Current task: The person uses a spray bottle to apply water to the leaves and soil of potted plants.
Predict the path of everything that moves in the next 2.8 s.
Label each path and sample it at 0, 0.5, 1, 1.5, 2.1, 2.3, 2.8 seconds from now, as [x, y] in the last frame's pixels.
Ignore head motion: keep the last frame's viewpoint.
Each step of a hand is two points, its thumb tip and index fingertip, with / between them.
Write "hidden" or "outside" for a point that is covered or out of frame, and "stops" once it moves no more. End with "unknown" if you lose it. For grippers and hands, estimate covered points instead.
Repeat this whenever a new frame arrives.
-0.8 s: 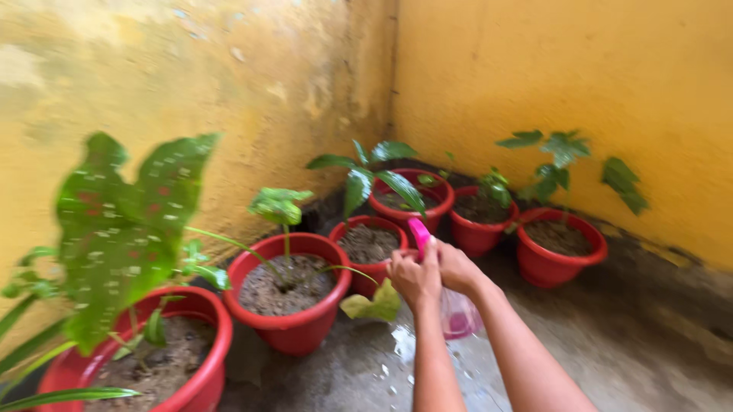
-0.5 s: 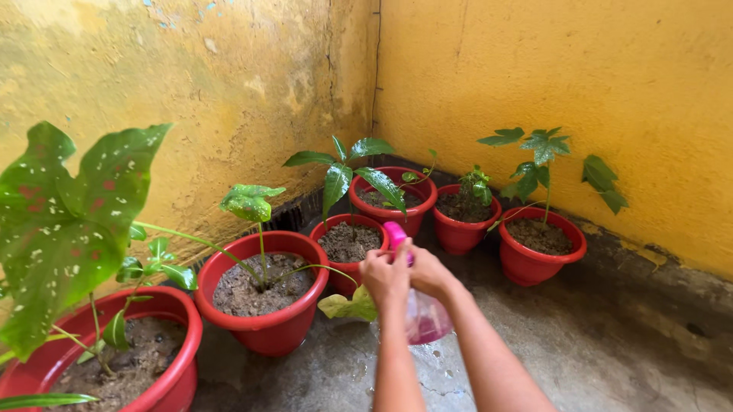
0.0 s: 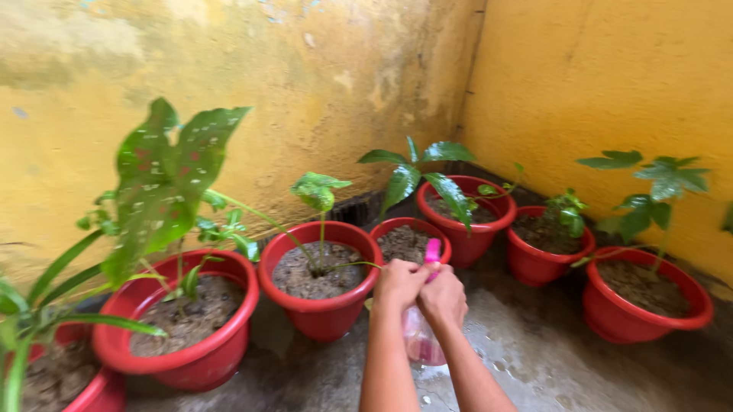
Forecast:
clear spray bottle with pink nozzle: [426, 318] [420, 317] [427, 319] [439, 318] [427, 308] [423, 308] [415, 308]
left hand: [437, 266]/[423, 279] [440, 258]/[423, 284] [431, 245]/[427, 262] [455, 253]/[446, 273] [425, 236]/[427, 266] [423, 237]/[423, 265] [417, 238]/[414, 264]
right hand: [428, 266]/[438, 274] [423, 262]/[431, 280] [414, 260]/[414, 267] [433, 263]/[435, 266] [406, 276]/[410, 267] [405, 263]/[419, 258] [400, 258]/[418, 260]

